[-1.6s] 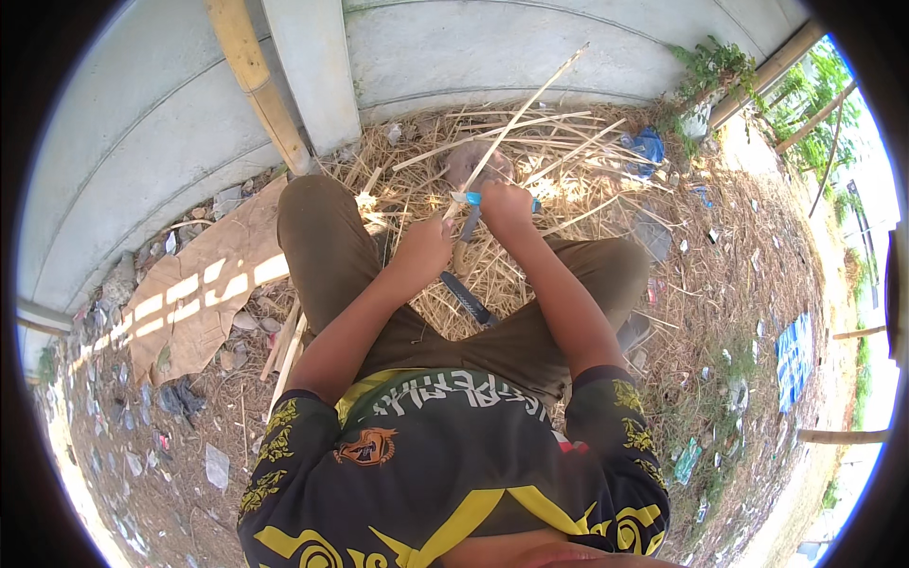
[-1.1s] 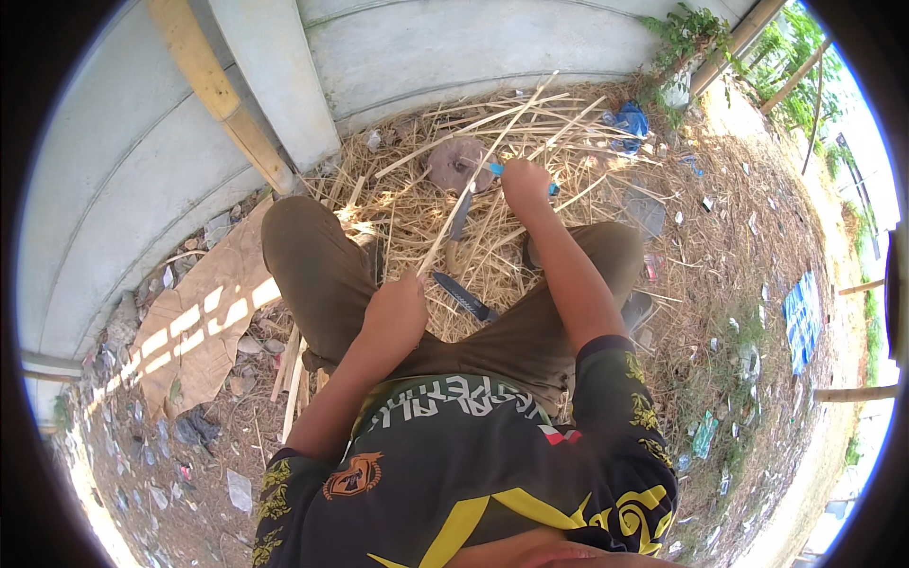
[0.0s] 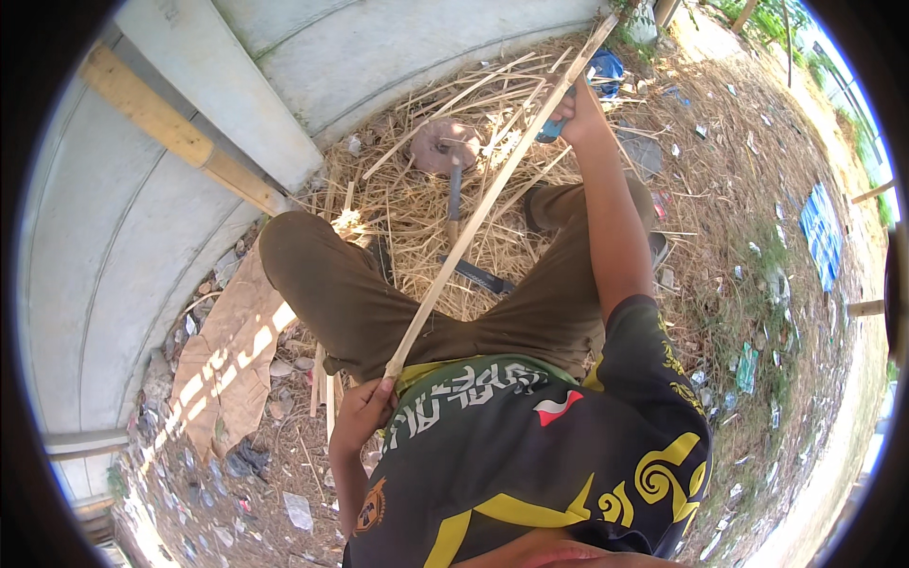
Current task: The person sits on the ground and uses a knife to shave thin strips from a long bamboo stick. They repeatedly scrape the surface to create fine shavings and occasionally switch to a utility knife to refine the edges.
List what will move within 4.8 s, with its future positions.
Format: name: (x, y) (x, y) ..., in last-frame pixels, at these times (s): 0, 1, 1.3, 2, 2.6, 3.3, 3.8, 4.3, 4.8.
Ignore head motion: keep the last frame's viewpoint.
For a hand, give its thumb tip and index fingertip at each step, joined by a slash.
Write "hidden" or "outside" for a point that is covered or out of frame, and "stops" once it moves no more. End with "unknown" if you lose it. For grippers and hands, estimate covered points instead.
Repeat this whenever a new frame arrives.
long bamboo strip: (483, 210) (400, 140) (413, 144) (453, 156) (464, 146) (442, 146) (448, 130) (427, 135) (450, 142)
blue utility knife: (552, 125) (450, 171) (448, 180) (512, 74) (497, 148) (478, 180) (491, 66) (482, 58) (519, 60)
left hand: (386, 380)/(391, 407) (402, 260)/(409, 290) (412, 262)/(415, 292) (417, 325)/(414, 352) (420, 317)/(426, 340) (438, 253)/(452, 291) (434, 255)/(442, 291) (421, 273)/(427, 311) (422, 268)/(426, 304)
right hand: (572, 70)/(543, 79) (442, 176)/(448, 173) (440, 181)/(443, 179) (505, 73)/(504, 75) (496, 146)/(501, 142) (463, 168)/(477, 173) (480, 66)/(491, 69) (488, 52)/(491, 48) (520, 60)/(522, 59)

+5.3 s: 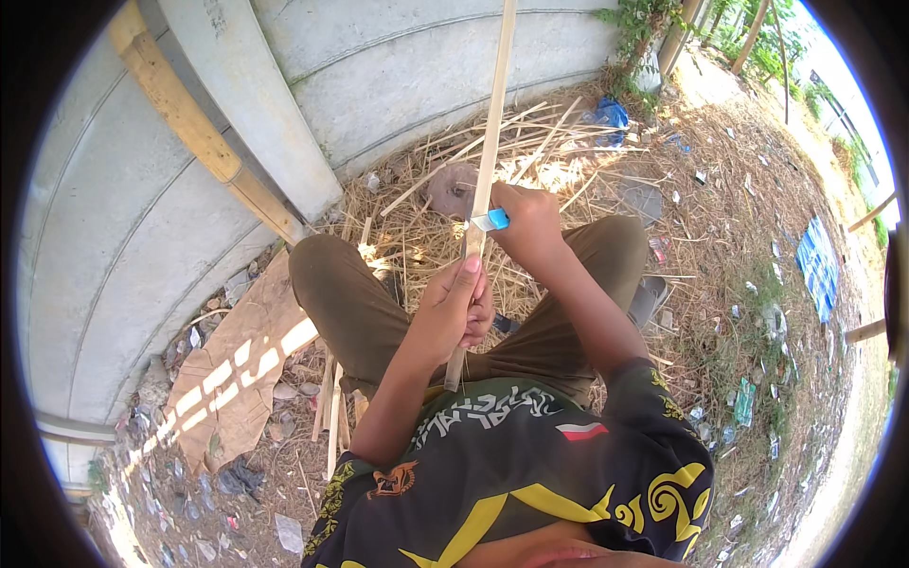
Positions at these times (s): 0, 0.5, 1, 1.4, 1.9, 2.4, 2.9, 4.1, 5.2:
long bamboo strip: (486, 173) (466, 181) (476, 188) (583, 225) (588, 263) (580, 271) (561, 273) (525, 342) (531, 336)
blue utility knife: (507, 219) (501, 231) (501, 250) (612, 264) (577, 317) (564, 325) (547, 327) (581, 316) (589, 315)
left hand: (470, 253)/(475, 292) (458, 257)/(471, 290) (464, 273)/(476, 310) (537, 283)/(539, 311) (540, 307)/(533, 333) (524, 304)/(508, 334) (506, 309)/(491, 339) (323, 410)/(305, 431) (333, 401)/(318, 425)
right hand: (489, 205)/(496, 203) (483, 212)/(494, 218) (483, 230)/(491, 233) (600, 266)/(605, 271) (568, 320)/(587, 325) (553, 327)/(574, 330) (529, 327)/(559, 334) (568, 316)/(585, 331) (583, 312)/(589, 334)

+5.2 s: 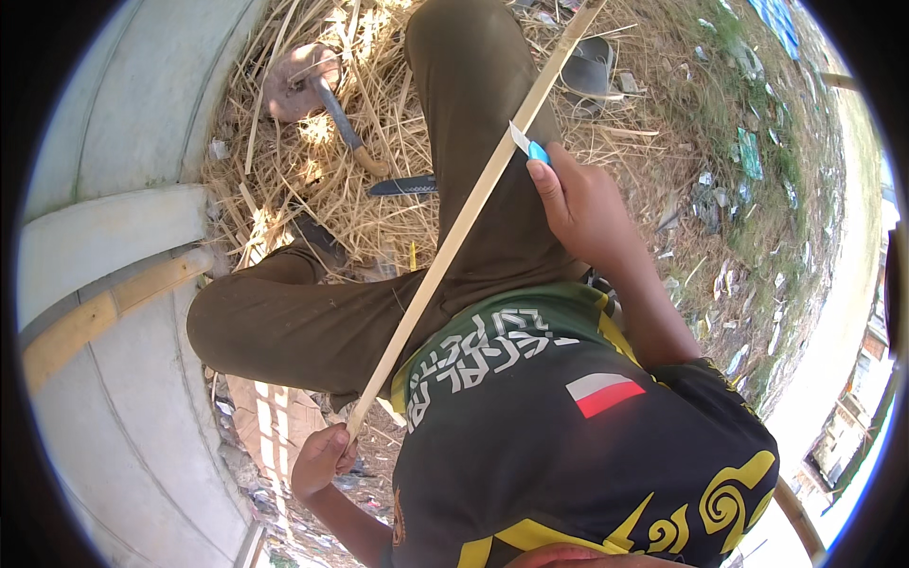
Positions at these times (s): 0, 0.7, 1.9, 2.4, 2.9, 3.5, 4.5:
long bamboo strip: (480, 196) (515, 94) (475, 190) (440, 224) (508, 134) (501, 121) (489, 171)
blue utility knife: (543, 159) (523, 167) (536, 169) (543, 158) (527, 163) (517, 177) (526, 166)
left hand: (341, 428)/(350, 452) (465, 187)/(471, 226) (389, 375)/(396, 401) (320, 488)/(331, 503) (434, 261)/(435, 296) (452, 214)/(454, 260) (417, 330)/(422, 368)
right hand: (532, 164)/(555, 181) (508, 181)/(543, 182) (517, 176)/(551, 185) (530, 163)/(555, 173) (514, 173)/(547, 179) (499, 189)/(535, 187) (506, 182)/(541, 186)

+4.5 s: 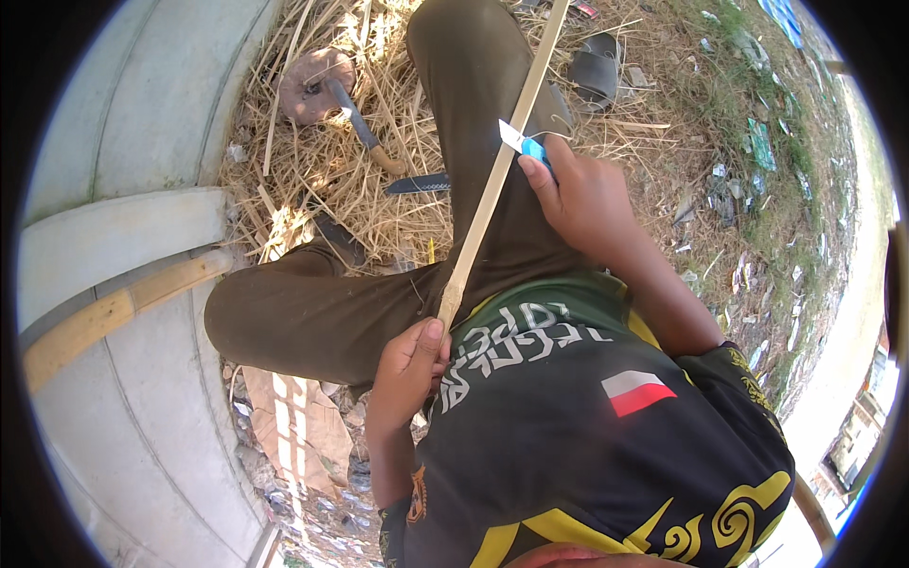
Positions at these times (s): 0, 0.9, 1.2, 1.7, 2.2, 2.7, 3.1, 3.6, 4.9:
long bamboo strip: (504, 159) (524, 117) (513, 140) (500, 200) (494, 191) (509, 176) (508, 178) (489, 203) (279, 208)
blue utility knife: (540, 153) (540, 164) (535, 167) (555, 153) (564, 153) (564, 136) (562, 149) (544, 163) (433, 112)
left hand: (436, 317)/(441, 356) (476, 206)/(480, 253) (453, 256)/(456, 300) (395, 413)/(399, 441) (370, 410)/(373, 420) (507, 232)/(479, 233) (494, 235)/(480, 244) (458, 285)/(447, 287) (255, 139)/(271, 157)
right hand: (521, 168)/(556, 173) (518, 177)/(556, 180) (515, 179)/(554, 181) (533, 163)/(566, 170) (543, 161)/(571, 164) (557, 139)/(571, 162) (546, 164)/(563, 161) (527, 173)/(550, 171) (457, 129)/(457, 120)

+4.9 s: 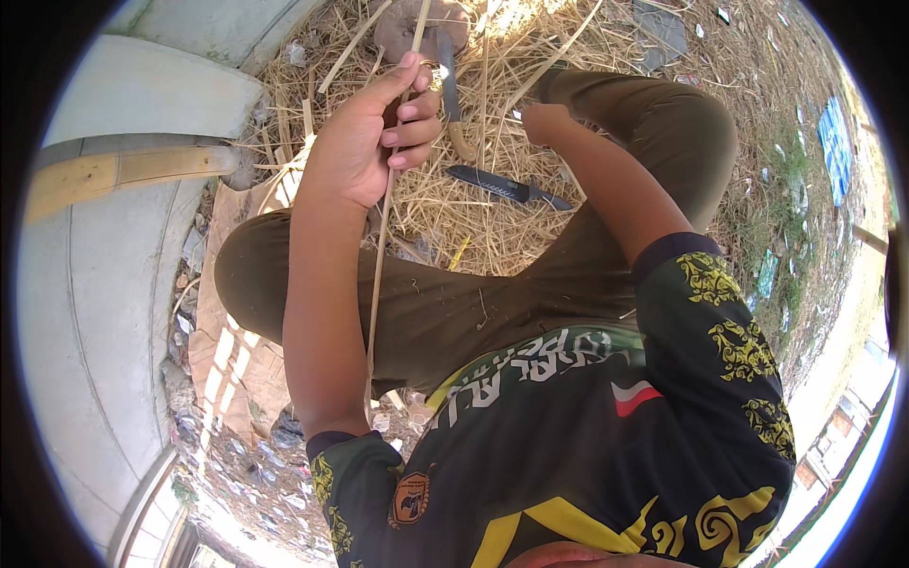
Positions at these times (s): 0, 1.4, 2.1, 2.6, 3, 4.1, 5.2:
long bamboo strip: (395, 149) (424, 56) (451, 64) (466, 78) (491, 94) (423, 139) (385, 155)
blue utility knife: (523, 115) (554, 130) stops
large black knife: (507, 187) outside outside outside outside (414, 70) (528, 37)
left hand: (412, 54)/(417, 86) (412, 44)/(431, 73) (438, 86)/(454, 121) (453, 98)/(466, 135) (478, 128)/(484, 168) (417, 239)/(434, 275) (399, 315)/(406, 330)
right hand: (536, 142)/(538, 133) (467, 21)/(485, 19) (489, 13)/(499, 16) (504, 8)/(509, 15) outside/(539, 2) (482, 32)/(492, 27) (517, 54)/(525, 49)

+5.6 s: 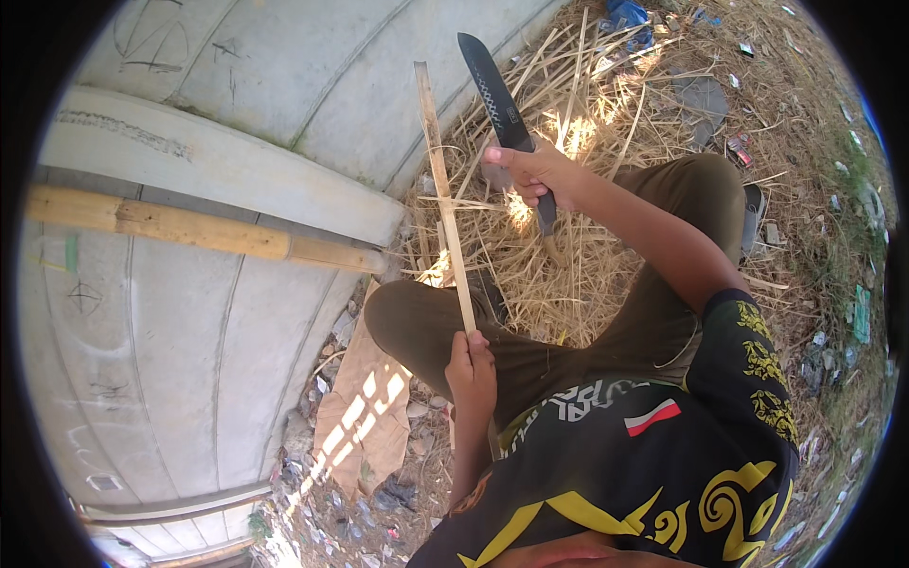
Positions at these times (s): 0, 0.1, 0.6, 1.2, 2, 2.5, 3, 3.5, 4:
long bamboo strip: (453, 239) (454, 245) (451, 242) (468, 231) (435, 248) (460, 243) (477, 254) (481, 238) (444, 235)
large black knife: (511, 128) (485, 146) (462, 173) (627, 45) (628, 41) (470, 211) (491, 140) (498, 115) (545, 97)
left hand: (475, 334)/(483, 349) (475, 333)/(483, 347) (475, 334)/(484, 348) (479, 335)/(490, 348) (455, 338)/(473, 351) (482, 330)/(486, 345) (494, 338)/(495, 347) (489, 333)/(493, 345) (475, 352)/(486, 362)
right hand: (490, 156)/(496, 174) (478, 194)/(490, 196) (466, 222)/(491, 221) (598, 46)/(591, 60) (615, 61)/(626, 76) (519, 202)/(521, 187) (548, 142)/(552, 140) (521, 145)/(537, 163) (545, 120)/(565, 137)

